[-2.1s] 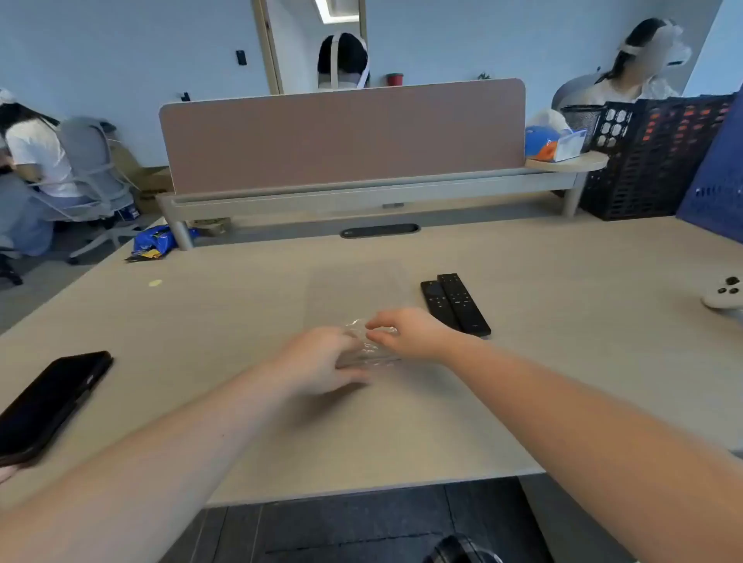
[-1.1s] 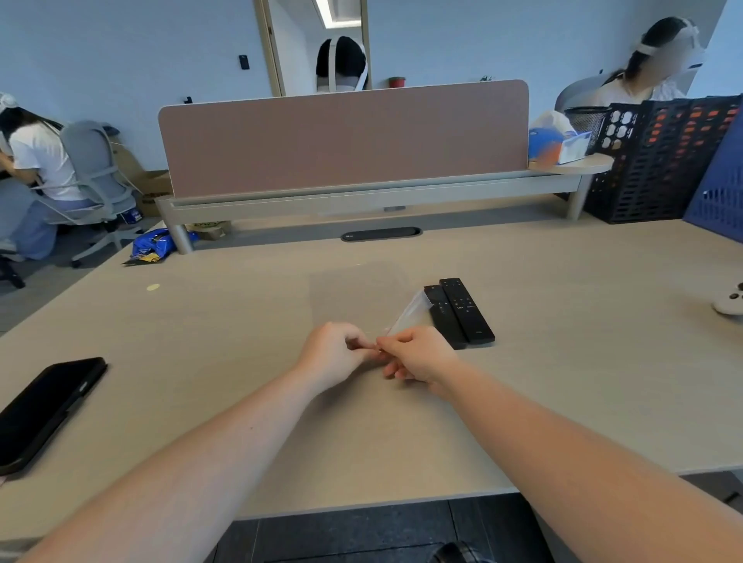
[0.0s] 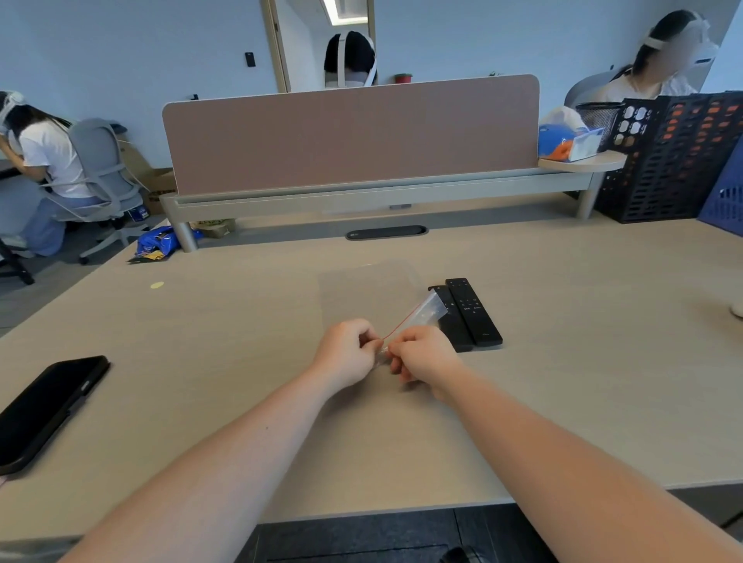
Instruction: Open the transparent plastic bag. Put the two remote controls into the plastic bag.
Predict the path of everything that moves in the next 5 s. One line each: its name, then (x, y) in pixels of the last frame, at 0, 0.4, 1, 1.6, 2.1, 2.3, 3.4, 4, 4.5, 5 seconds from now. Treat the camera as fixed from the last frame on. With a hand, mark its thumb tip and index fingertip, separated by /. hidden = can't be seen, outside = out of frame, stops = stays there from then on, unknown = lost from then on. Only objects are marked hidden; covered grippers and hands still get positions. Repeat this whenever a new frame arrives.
transparent zip plastic bag: (374, 306) (360, 305) (350, 305) (359, 305) (357, 305) (348, 291) (395, 302) (395, 300) (396, 302) (404, 313)
shorter black remote control: (452, 319) (452, 319) (452, 319) (444, 311) (437, 308) (423, 270) (388, 319) (369, 304) stops
left hand: (377, 344)/(377, 352) (351, 325)/(354, 327) (318, 289)/(325, 285) (361, 325)/(359, 314) (339, 327)/(326, 347) (330, 316)/(323, 336) (372, 313)/(373, 322) (366, 327)/(370, 336) (364, 328)/(369, 333) (368, 329)/(366, 343)
right hand: (397, 350)/(389, 356) (398, 347)/(391, 361) (381, 347)/(392, 360) (451, 328)/(457, 318) (453, 317)/(453, 320) (447, 283)/(446, 281) (380, 361)/(399, 357) (379, 330)/(374, 329) (393, 326)/(394, 341) (488, 328)/(488, 321)

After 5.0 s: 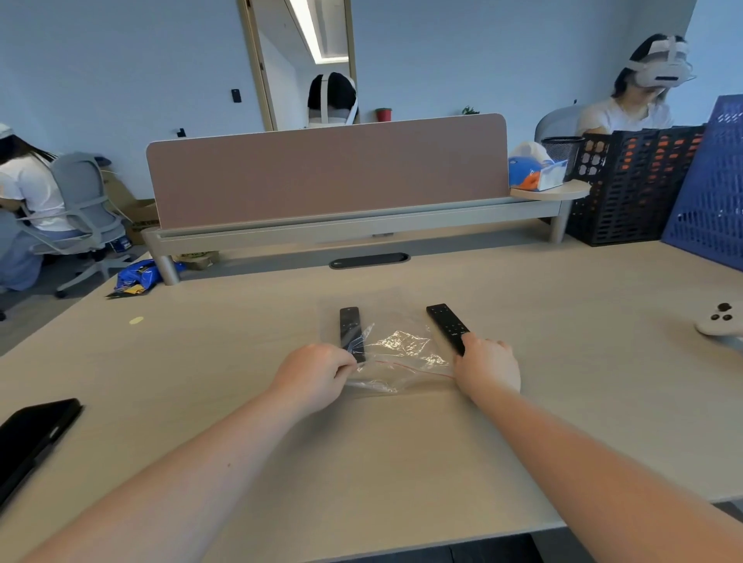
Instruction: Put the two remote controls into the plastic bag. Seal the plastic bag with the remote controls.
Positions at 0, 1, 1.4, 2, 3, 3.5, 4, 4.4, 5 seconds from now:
transparent zip plastic bag: (385, 342) (382, 336) (379, 339) (377, 337) (372, 338) (370, 343) (368, 337) stops
longer black remote control: (457, 334) (410, 369) (397, 355) (379, 338) (365, 331) stops
left hand: (350, 361)/(348, 374) (338, 343)/(331, 361) (353, 342)/(349, 352) (352, 352)/(347, 363) (346, 368)/(341, 352) (318, 386)/(312, 395) (322, 379)/(315, 389) (323, 377)/(315, 387) (317, 377)/(310, 390)
right hand: (469, 354)/(469, 348) (420, 371)/(414, 375) (398, 366)/(410, 373) (386, 365)/(387, 357) (411, 346)/(423, 328) (437, 361)/(425, 352) (359, 410)/(361, 400) (358, 394)/(356, 395) (360, 395)/(353, 397)

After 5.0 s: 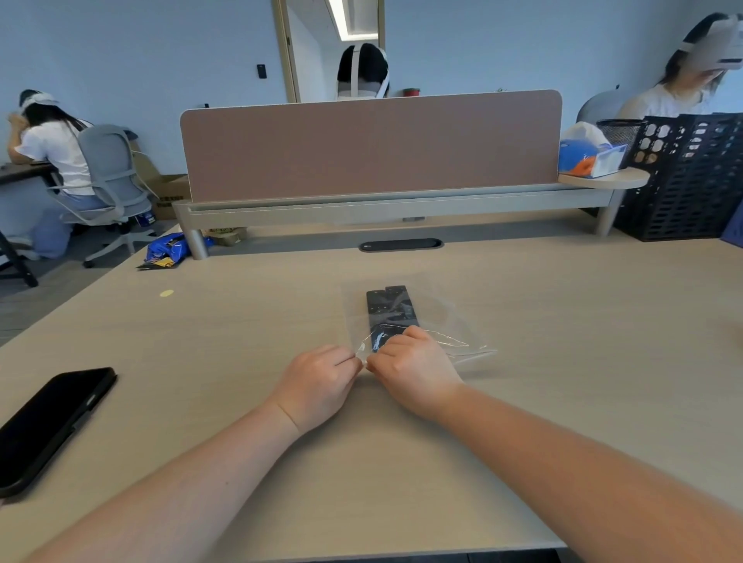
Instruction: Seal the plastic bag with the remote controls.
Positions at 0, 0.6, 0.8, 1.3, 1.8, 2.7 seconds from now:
transparent zip plastic bag: (407, 323) (405, 323) (399, 326) (399, 329) (398, 333) (400, 337)
left hand: (355, 363)/(347, 375) (342, 369)/(340, 382) (333, 376)/(332, 386) (326, 384)/(327, 395) (314, 399)/(318, 406) (330, 404)/(308, 415)
right hand: (397, 384)/(391, 385) (399, 375)/(392, 384) (432, 374)/(422, 383) (480, 382)/(466, 389) (506, 406)/(490, 395) (502, 399)/(497, 397)

